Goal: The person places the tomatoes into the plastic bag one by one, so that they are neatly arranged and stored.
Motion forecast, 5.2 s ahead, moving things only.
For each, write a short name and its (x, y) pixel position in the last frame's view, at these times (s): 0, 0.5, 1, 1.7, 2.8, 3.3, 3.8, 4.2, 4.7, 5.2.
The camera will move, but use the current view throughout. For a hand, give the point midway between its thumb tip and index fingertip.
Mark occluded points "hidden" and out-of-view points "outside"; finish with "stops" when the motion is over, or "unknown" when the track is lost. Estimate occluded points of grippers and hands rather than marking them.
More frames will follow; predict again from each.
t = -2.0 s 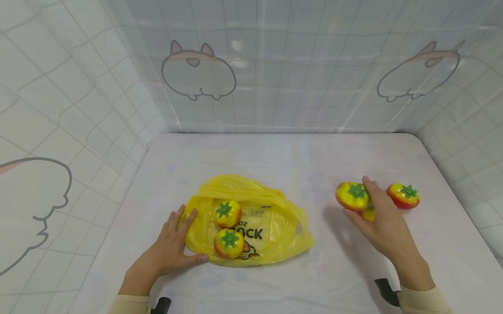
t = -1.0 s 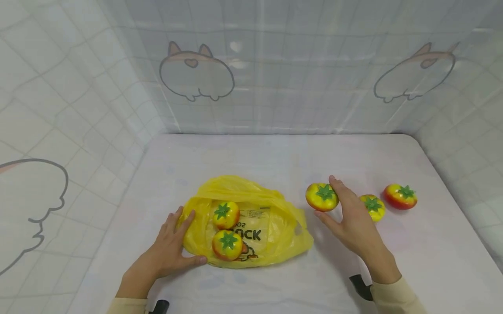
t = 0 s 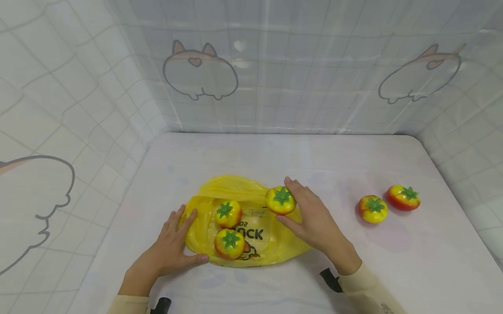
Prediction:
yellow-red tomato: (281, 200) (265, 207) (253, 212) (254, 214) stops
right hand: (275, 201) (259, 208) (248, 214) (249, 215) (248, 214) (249, 211) unknown

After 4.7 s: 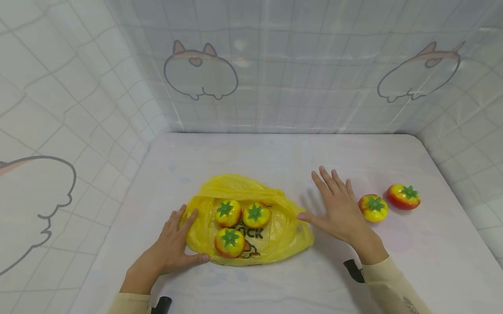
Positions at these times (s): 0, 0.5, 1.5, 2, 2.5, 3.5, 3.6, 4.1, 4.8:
right hand: (300, 195) (331, 198) (366, 208) (368, 209) (368, 209) (367, 207) (367, 207) (368, 206) (367, 202)

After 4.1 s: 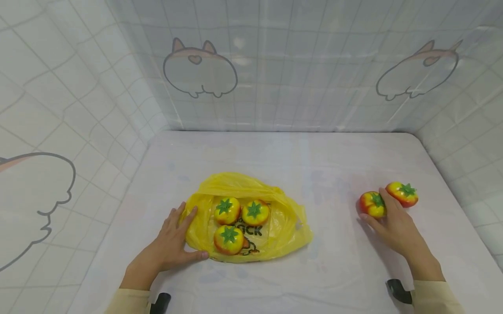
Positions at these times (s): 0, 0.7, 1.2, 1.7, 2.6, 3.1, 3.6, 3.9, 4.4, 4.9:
yellow-red tomato: (373, 205) (371, 201) (362, 198) (344, 196) (313, 193) (295, 199) (282, 212) (274, 221) (271, 228) (261, 239)
right hand: (366, 203) (365, 200) (355, 197) (337, 195) (307, 192) (288, 200) (273, 213) (264, 223) (261, 230) (251, 240)

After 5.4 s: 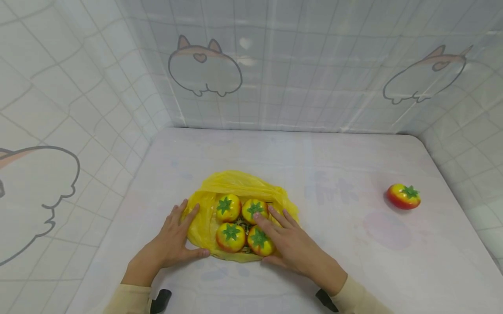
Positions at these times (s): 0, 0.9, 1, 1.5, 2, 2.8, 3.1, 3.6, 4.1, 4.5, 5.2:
right hand: (251, 242) (256, 238) (259, 235) (282, 216) (318, 199) (372, 184) (388, 182) (413, 185) (410, 187) (406, 188) (400, 190)

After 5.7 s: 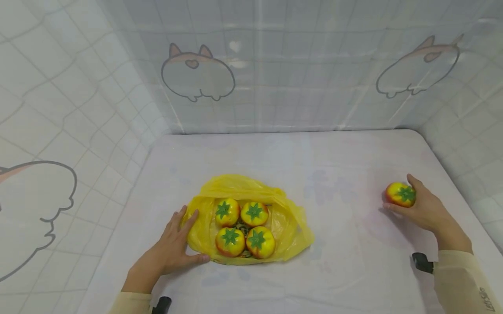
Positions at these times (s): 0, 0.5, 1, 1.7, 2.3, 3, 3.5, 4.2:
yellow-red tomato: (401, 194) (398, 195) (394, 194) (359, 187) (341, 190) (314, 201) (292, 215) hidden
right hand: (396, 191) (395, 192) (390, 189) (351, 183) (330, 185) (303, 197) (279, 212) unknown

